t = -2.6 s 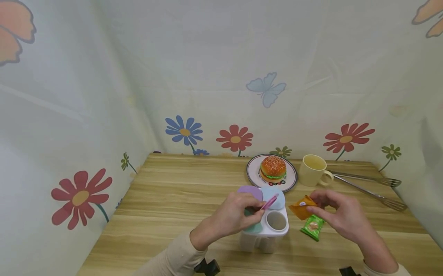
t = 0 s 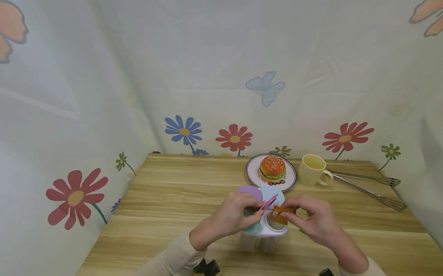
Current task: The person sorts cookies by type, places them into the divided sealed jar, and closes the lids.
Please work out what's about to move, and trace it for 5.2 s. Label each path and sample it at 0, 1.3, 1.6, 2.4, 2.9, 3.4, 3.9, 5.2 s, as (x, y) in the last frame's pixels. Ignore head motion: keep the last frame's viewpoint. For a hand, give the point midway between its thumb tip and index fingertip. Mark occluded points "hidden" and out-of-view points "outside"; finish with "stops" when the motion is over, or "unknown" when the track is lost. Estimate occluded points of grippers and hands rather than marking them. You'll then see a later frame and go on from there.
left hand: (259, 209) (260, 210) (262, 214) (268, 223) (273, 227) (276, 228) (275, 228) (249, 203)
right hand: (276, 211) (271, 230) (274, 226) (271, 222) (267, 224) stops

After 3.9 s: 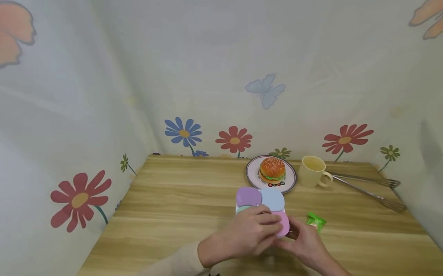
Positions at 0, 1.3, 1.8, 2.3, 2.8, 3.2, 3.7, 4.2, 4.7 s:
left hand: (274, 229) (248, 205) (237, 193) (235, 195) (238, 201) (239, 203) (238, 211) (236, 218) (235, 223)
right hand: (268, 226) (267, 227) (268, 228) (268, 228) (268, 228) (270, 226) (273, 224) (275, 223) (276, 217)

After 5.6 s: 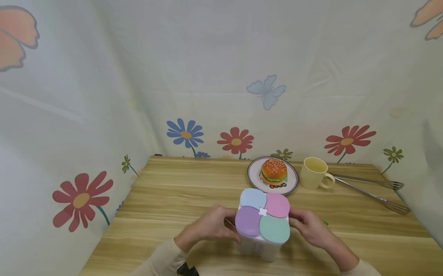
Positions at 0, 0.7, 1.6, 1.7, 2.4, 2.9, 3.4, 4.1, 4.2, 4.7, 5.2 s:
green cookie packet: (325, 222) (325, 222) (325, 222) (325, 222) (325, 222) (325, 222) (325, 222) (313, 228) stops
left hand: (238, 231) (238, 234) (233, 225) (232, 222) (243, 218) (257, 223) (267, 227) (269, 230) (269, 231) (267, 233) (270, 228)
right hand: (276, 212) (276, 209) (279, 211) (280, 211) (290, 214) (295, 215) (304, 214) (306, 220) stops

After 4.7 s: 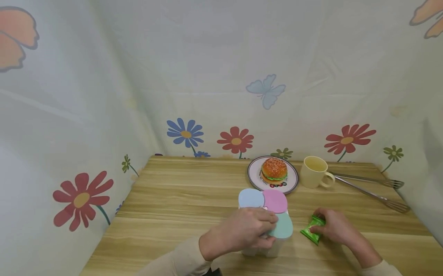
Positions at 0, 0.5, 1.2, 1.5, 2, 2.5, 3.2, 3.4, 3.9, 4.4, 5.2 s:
green cookie packet: (314, 228) (312, 228) (312, 216) (311, 211) (311, 206) (309, 203) (298, 204) (295, 207) (293, 212) (281, 221) hidden
left hand: (267, 232) (270, 227) (271, 223) (272, 222) (269, 219) (266, 215) (263, 212) (263, 212) (262, 207) stops
right hand: (305, 220) (304, 217) (303, 209) (303, 206) (304, 204) (304, 200) (294, 203) (292, 203) (290, 204) (283, 208) (278, 215)

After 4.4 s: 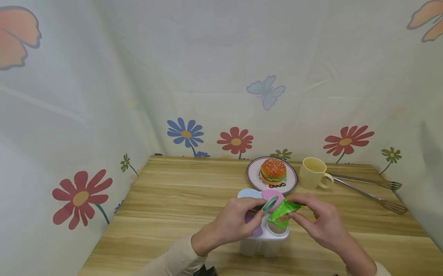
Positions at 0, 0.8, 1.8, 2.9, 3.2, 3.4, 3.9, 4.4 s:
green cookie packet: (282, 214) (279, 219) (275, 225) hidden hidden hidden hidden hidden
left hand: (261, 207) (261, 207) (261, 207) (266, 215) (267, 218) (268, 221) (269, 228) unknown
right hand: (282, 208) (277, 215) (272, 230) (277, 228) stops

